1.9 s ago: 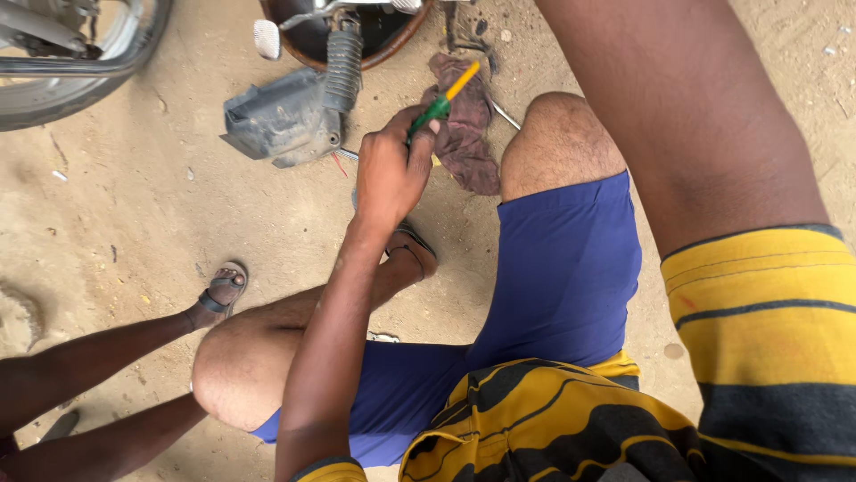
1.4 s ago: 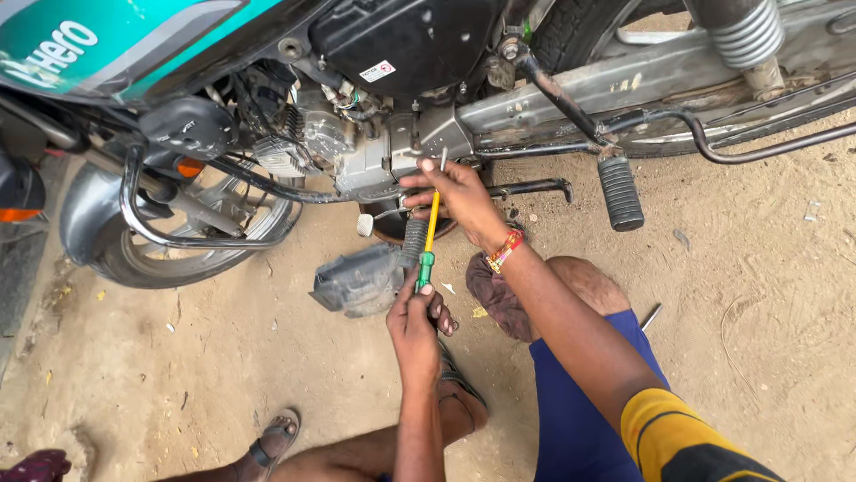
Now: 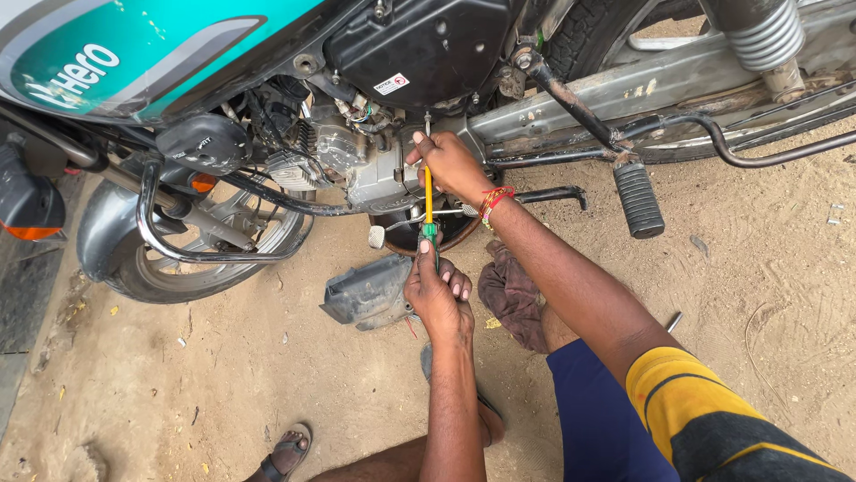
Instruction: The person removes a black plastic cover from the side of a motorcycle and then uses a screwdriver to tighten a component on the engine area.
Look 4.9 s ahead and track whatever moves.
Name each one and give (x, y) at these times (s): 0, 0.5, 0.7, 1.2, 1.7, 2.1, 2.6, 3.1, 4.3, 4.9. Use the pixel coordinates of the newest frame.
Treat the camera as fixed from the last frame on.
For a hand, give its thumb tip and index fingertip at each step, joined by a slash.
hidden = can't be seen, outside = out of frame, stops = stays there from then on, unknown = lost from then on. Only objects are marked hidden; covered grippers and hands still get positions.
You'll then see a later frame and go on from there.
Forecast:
yellow screwdriver with green handle: (428, 198) (419, 198) (421, 189) (421, 204) (419, 208) (431, 218) (422, 217) (429, 218) (425, 226) (424, 227)
left hand: (423, 244)/(440, 235) (431, 238)/(416, 229) (423, 228)/(406, 217) (414, 232)/(426, 248) (403, 229)/(402, 234) (418, 232)/(419, 236) (430, 239)/(414, 242) (421, 246)/(421, 250) (412, 249)/(425, 248) (431, 261)/(415, 244)
right hand: (416, 132)/(413, 164) (408, 156)/(414, 179) (417, 164)/(421, 182) (428, 186)/(416, 189) (423, 192)/(412, 193) (430, 191)/(413, 201) (413, 202)/(413, 214) (435, 200)/(419, 204) (422, 207)/(418, 211) (423, 203)/(409, 208)

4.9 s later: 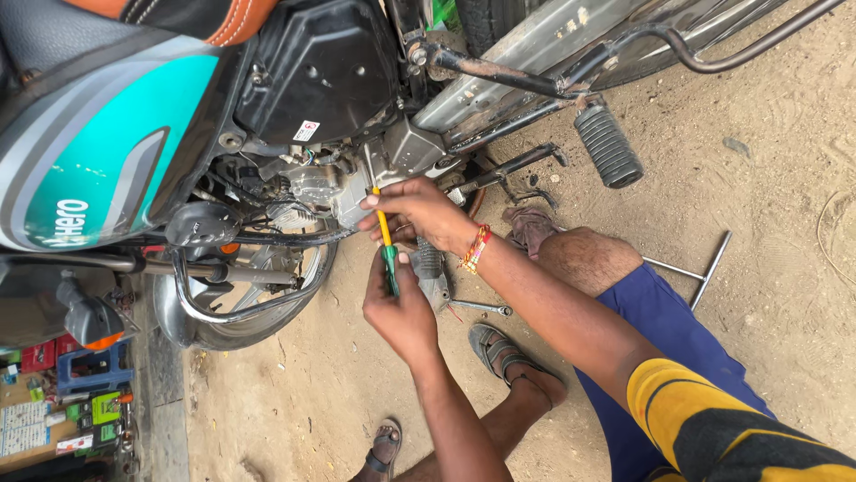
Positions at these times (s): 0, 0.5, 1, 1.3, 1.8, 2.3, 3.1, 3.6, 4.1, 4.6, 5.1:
yellow screwdriver with green handle: (383, 224) (405, 115) (418, 94) (430, 88) (448, 78) (482, 66) (517, 137) (529, 138) (533, 144) (519, 144) (531, 142)
left hand: (401, 257)/(380, 243) (427, 180)/(396, 145) (443, 156)/(414, 122) (449, 149)/(429, 115) (418, 68)/(468, 55) (495, 98)/(504, 94) (509, 102)/(506, 116) (508, 104)/(514, 116) (514, 116)/(516, 126) (517, 107)/(513, 129) (500, 105)/(506, 116)
right hand: (371, 201)/(363, 207) (391, 61)/(375, 67) (394, 23)/(388, 36) (405, 13)/(402, 46) outside/(384, 7) (486, 62)/(493, 26) (531, 166)/(540, 175) (557, 159)/(531, 176) (563, 163)/(535, 176) (544, 150)/(532, 171) (555, 158)/(547, 181)

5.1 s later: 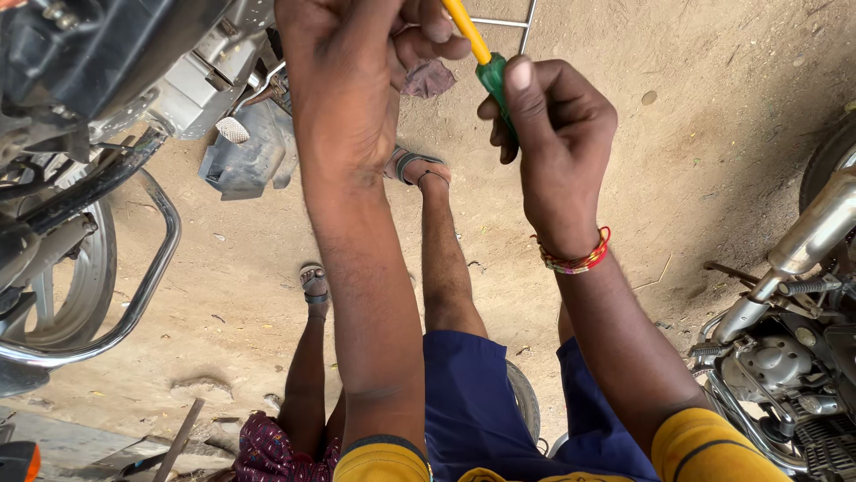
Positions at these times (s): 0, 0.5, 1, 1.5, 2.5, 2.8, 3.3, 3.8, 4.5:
yellow screwdriver with green handle: (469, 32) (460, 42) (465, 44) (465, 42) (423, 36) (421, 31) (424, 43) (324, 95) (325, 96)
left hand: outside outside/(420, 7) outside/(443, 26) outside/(451, 16) outside/(392, 20) outside/(361, 10) outside/(338, 11) (240, 40)/(247, 10) (250, 37)/(286, 39)
right hand: (515, 58)/(492, 87) (529, 68)/(461, 112) (499, 77)/(474, 86) (504, 80)/(475, 87) (464, 81)/(452, 47) (464, 47)/(416, 63) (449, 23)/(410, 75) (367, 161)/(362, 107) (363, 164)/(353, 110)

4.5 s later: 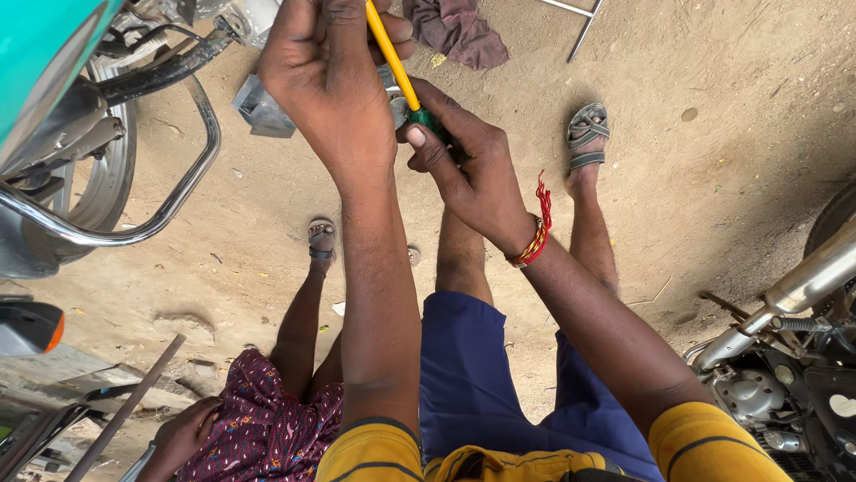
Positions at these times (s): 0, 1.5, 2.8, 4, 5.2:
yellow screwdriver with green handle: (393, 62) (414, 81) (425, 89) (416, 74) (417, 89)
left hand: outside outside/(369, 31) (419, 37)/(413, 25) (418, 23)/(388, 14) (431, 25)/(393, 35)
right hand: (412, 136)/(410, 79) (427, 165)/(456, 134) (474, 134)/(431, 187) (442, 138)/(446, 126) (459, 111)/(421, 128)

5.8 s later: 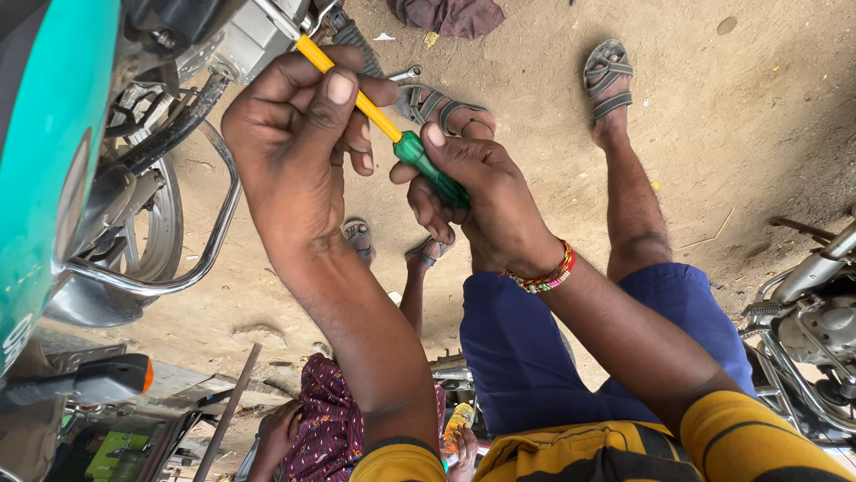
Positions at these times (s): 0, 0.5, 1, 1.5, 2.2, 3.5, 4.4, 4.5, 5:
yellow screwdriver with green handle: (366, 106) (364, 111) (362, 102) (366, 99) (366, 98) (319, 66) (341, 71) (334, 80) (408, 89)
left hand: (352, 67)/(344, 72) (352, 59)/(327, 68) (339, 58)/(327, 64) (316, 48)/(346, 57) (285, 45)/(328, 52) (372, 172)/(406, 150) (363, 154)/(381, 106) (369, 180)/(379, 149) (416, 132)/(414, 117)
right hand: (433, 138)/(402, 177) (419, 163)/(410, 149) (394, 158)/(411, 135) (417, 127)/(389, 133) (435, 110)/(372, 151) (310, 87)/(322, 103) (315, 82)/(316, 97) (338, 99)/(337, 105) (435, 146)/(421, 105)

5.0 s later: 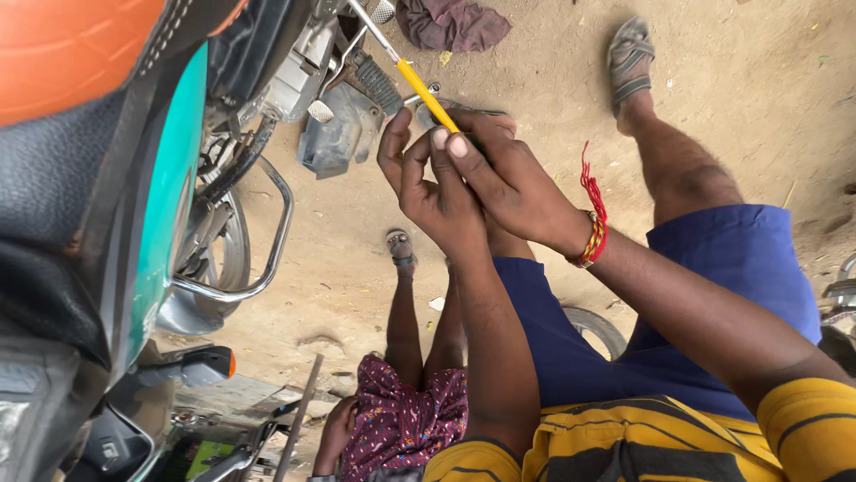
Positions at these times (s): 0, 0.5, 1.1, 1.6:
yellow screwdriver with green handle: (429, 99) (415, 65) (443, 94) (434, 89)
left hand: (438, 135)/(436, 123) (387, 28)/(372, 8) (394, 44)/(394, 35) (375, 40)/(384, 50)
right hand: (455, 146)/(443, 112) (458, 124)/(460, 97) (473, 137)/(469, 107) (473, 132)/(471, 90)

